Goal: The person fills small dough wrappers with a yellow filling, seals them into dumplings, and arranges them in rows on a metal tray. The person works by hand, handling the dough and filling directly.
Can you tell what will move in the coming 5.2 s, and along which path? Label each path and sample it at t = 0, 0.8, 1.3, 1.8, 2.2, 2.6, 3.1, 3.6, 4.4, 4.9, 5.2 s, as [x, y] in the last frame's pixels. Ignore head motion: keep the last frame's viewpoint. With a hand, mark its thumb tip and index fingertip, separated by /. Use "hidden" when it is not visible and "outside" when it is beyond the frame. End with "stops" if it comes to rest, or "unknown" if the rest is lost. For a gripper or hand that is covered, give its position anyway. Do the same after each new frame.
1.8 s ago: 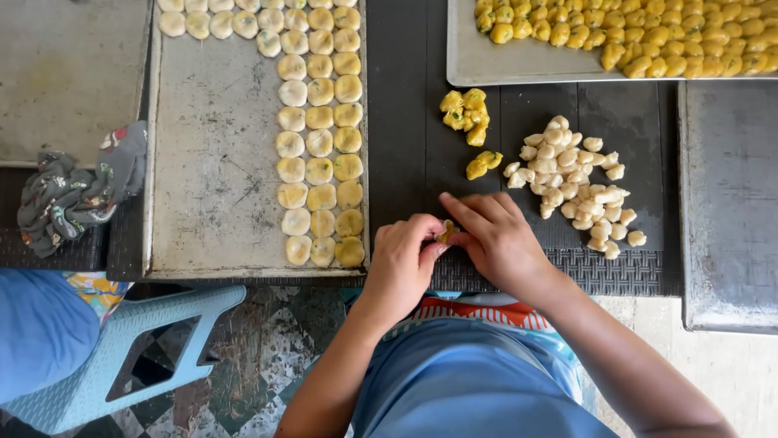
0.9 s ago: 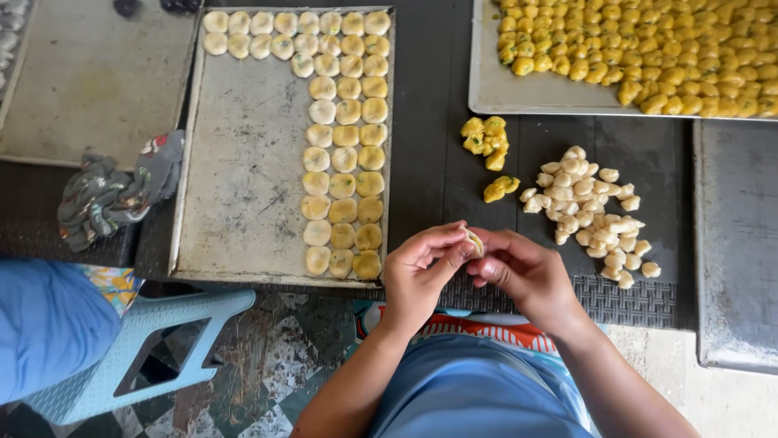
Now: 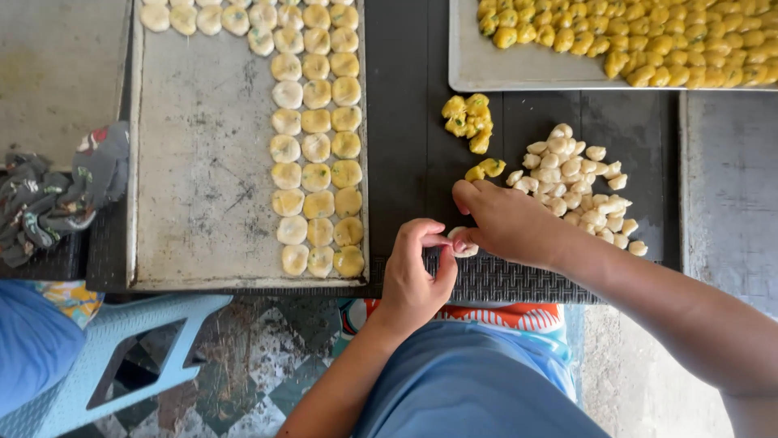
pale dough dumpling: [462, 242] [498, 255] [299, 257] [266, 265] stops
pale dough wrapper: hidden hidden hidden [512, 187] [537, 185] [511, 221] [467, 247] [466, 245] [464, 246] [486, 262] [488, 237]
yellow filling lump: [492, 167] [492, 167] [492, 167] [492, 167] [492, 167] [492, 167] [492, 167] [495, 166] [469, 246] [486, 267] [482, 238]
left hand: [442, 247]/[438, 227] [514, 284]/[503, 243] [308, 266]/[293, 227] [269, 264]/[270, 249] [307, 260]/[291, 235] [455, 252]/[471, 236] [478, 289]/[462, 233] [475, 295]/[466, 240] [462, 260]/[461, 252] [472, 263]/[474, 242] [481, 251]/[475, 237]
right hand: [453, 243]/[461, 208] [523, 233]/[502, 216] [519, 179]/[511, 162] [508, 192]/[515, 178] [526, 179]/[527, 176] [508, 234]/[504, 213] [468, 282]/[472, 240] [497, 172]/[496, 150] [471, 251]/[472, 242] [476, 289]/[477, 246] [492, 244]/[483, 227]

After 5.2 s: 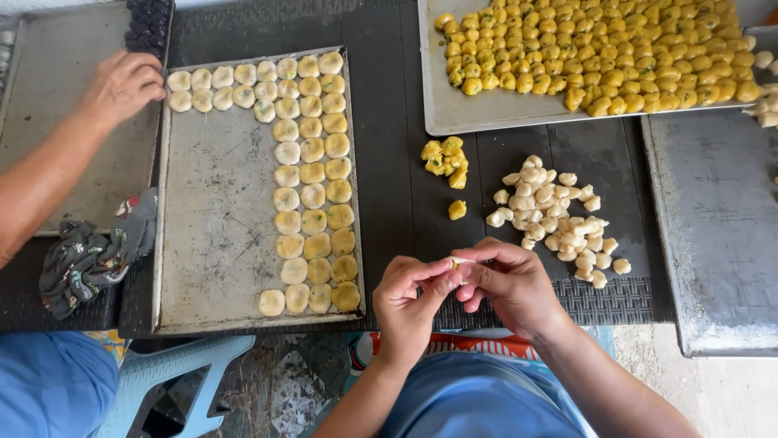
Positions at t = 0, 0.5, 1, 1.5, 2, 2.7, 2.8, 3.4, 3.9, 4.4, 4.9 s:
pale dough wrapper: [459, 264] [447, 270] [454, 275] [457, 274] [477, 274] [236, 305] [241, 303] [249, 304] stops
pale dough wrapper: hidden hidden hidden hidden hidden [503, 215] [506, 210] [486, 218] [482, 268] [490, 275] [485, 294]
small dough scrap: hidden hidden hidden hidden hidden hidden hidden hidden hidden [452, 276] [463, 302]
left hand: [453, 278]/[446, 265] [456, 285]/[453, 276] [455, 283]/[431, 246] [443, 271]/[444, 249] [491, 283]/[475, 254] [237, 307]/[228, 286] [240, 306]/[236, 286] [363, 288]/[369, 275] [482, 281]/[471, 244] [457, 284]/[456, 262] [465, 302]/[469, 296]
right hand: [466, 271]/[457, 256] [463, 266]/[453, 255] [448, 267]/[447, 240] [450, 277]/[459, 248] [507, 262]/[480, 244] [502, 234]/[479, 210] [511, 226]/[488, 209] [498, 221]/[497, 212] [472, 280]/[474, 253] [481, 286]/[476, 271] [474, 307]/[462, 297]

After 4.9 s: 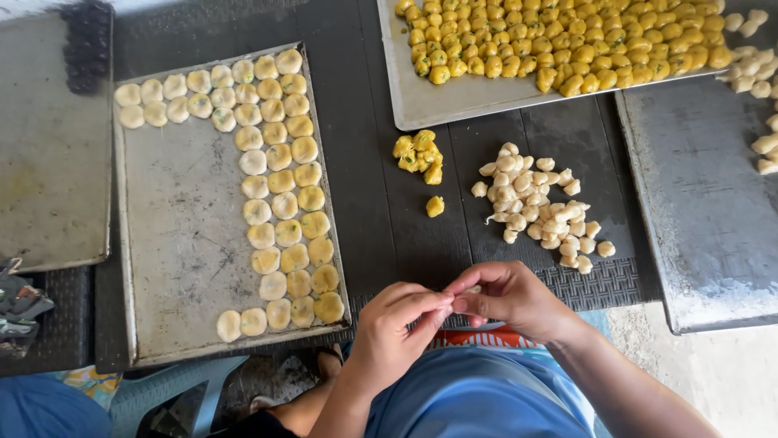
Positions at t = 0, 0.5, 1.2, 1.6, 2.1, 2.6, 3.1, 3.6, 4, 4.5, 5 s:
pale dough wrapper: [468, 293] [466, 269] [453, 254] [447, 271] [442, 272] [442, 269] [444, 274] [450, 255] [438, 273] [444, 274] [448, 278]
small dough scrap: [446, 304] [387, 217] stops
yellow filling lump: [435, 206] [435, 206] [435, 206] [435, 206] [438, 238] [440, 271] hidden hidden hidden hidden hidden
left hand: [447, 306]/[450, 300] [384, 260]/[394, 219] [406, 279]/[413, 261] [452, 311]/[437, 263] [458, 302]/[449, 271] [436, 263]/[433, 263] [442, 279]/[444, 260] [454, 275]/[449, 256] [448, 288]/[443, 279] [447, 282]/[434, 242] [435, 276]/[431, 250]
right hand: [458, 308]/[446, 297] [471, 272]/[447, 249] [456, 271]/[441, 262] [453, 315]/[450, 271] [429, 210]/[425, 208] [450, 284]/[446, 274] [447, 281]/[450, 263] [456, 256]/[450, 255] [447, 275]/[441, 264] [440, 265]/[438, 245] [442, 285]/[440, 249]

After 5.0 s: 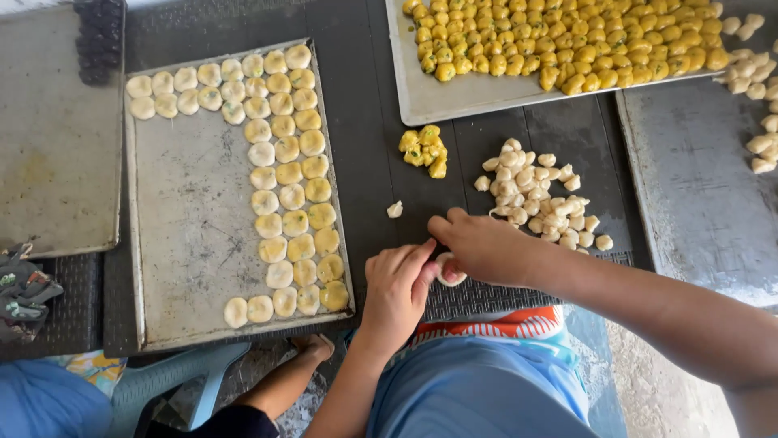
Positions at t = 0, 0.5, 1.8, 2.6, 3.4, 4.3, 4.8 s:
pale dough wrapper: [450, 270] [481, 274] [214, 317] [208, 322] stops
small dough scrap: [394, 209] [394, 209] hidden [428, 265] hidden hidden hidden
pale dough wrapper: hidden hidden hidden [436, 255] [424, 267] [427, 269] [436, 259]
yellow filling lump: [438, 169] [438, 169] [438, 169] [438, 169] [438, 169] [435, 229] [433, 267]
left hand: [438, 268]/[434, 242] [496, 303]/[481, 275] [218, 312]/[209, 293] [408, 277]/[416, 262] [448, 310]/[433, 265] [432, 286]/[422, 267] [425, 264]/[422, 238]
right hand: [445, 277]/[443, 242] [496, 260]/[474, 243] [442, 208]/[428, 202] [435, 266]/[438, 239] [437, 203]/[437, 186] [426, 272]/[423, 242] [434, 266]/[435, 246]

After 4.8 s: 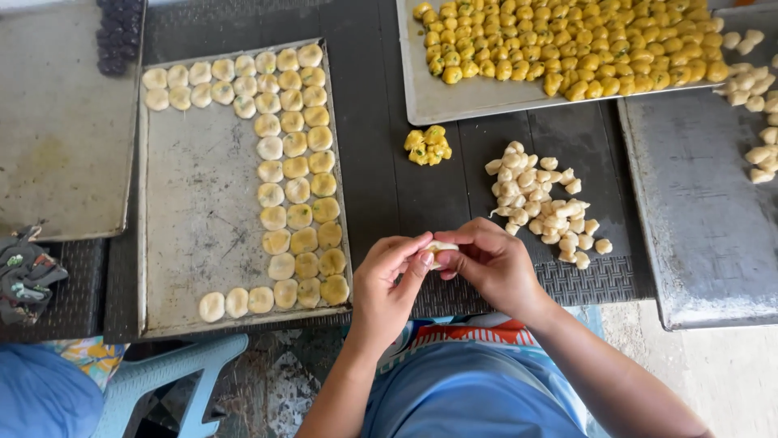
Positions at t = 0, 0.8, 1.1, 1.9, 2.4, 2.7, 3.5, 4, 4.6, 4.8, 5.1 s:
pale dough wrapper: [439, 252] [437, 248] [440, 251] [443, 252] [476, 259] [360, 262] [187, 314] stops
pale dough wrapper: hidden hidden hidden hidden hidden hidden hidden [571, 175] [436, 253] stops
left hand: [427, 257]/[426, 231] [438, 250]/[435, 237] [426, 249]/[434, 224] [418, 246]/[426, 237] [483, 267]/[468, 246] [361, 263]/[345, 240] [190, 311]/[183, 293] [381, 277]/[382, 267] [450, 296]/[429, 246] [451, 292]/[435, 247] [447, 292]/[434, 255]
right hand: [436, 259]/[438, 240] [450, 249]/[436, 237] [450, 244]/[442, 229] [435, 255]/[438, 220] [501, 230]/[480, 223] [493, 220]/[474, 188] unknown

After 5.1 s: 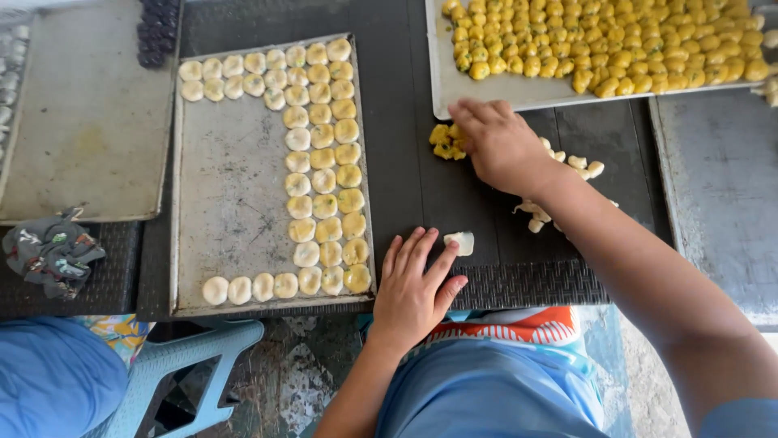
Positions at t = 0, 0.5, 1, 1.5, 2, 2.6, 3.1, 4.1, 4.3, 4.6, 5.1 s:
pale dough wrapper: [458, 243] [453, 244] [455, 242] [457, 245] [456, 241] [475, 238] [461, 246] [466, 245] [467, 247] [467, 243] [490, 242]
yellow filling lump: hidden [481, 142] [513, 184] [471, 229] [472, 234] [475, 240] [465, 249] hidden hidden hidden hidden
left hand: [468, 280]/[457, 243] [459, 276]/[452, 244] [477, 293]/[466, 248] [450, 243]/[448, 232] [457, 256]/[451, 244] [464, 252]/[461, 230] [458, 245]/[451, 234] [474, 258]/[453, 239] [449, 243]/[446, 225] [445, 234]/[452, 222] [501, 263]/[484, 222]
right hand: [464, 144]/[451, 124] [474, 154]/[476, 133] [494, 185]/[484, 172] [472, 239]/[464, 216] [457, 246]/[454, 225] [475, 235]/[469, 221] [462, 256]/[454, 239] [463, 253]/[458, 217] [463, 257]/[456, 218] [457, 235]/[459, 207] [525, 225]/[493, 218]

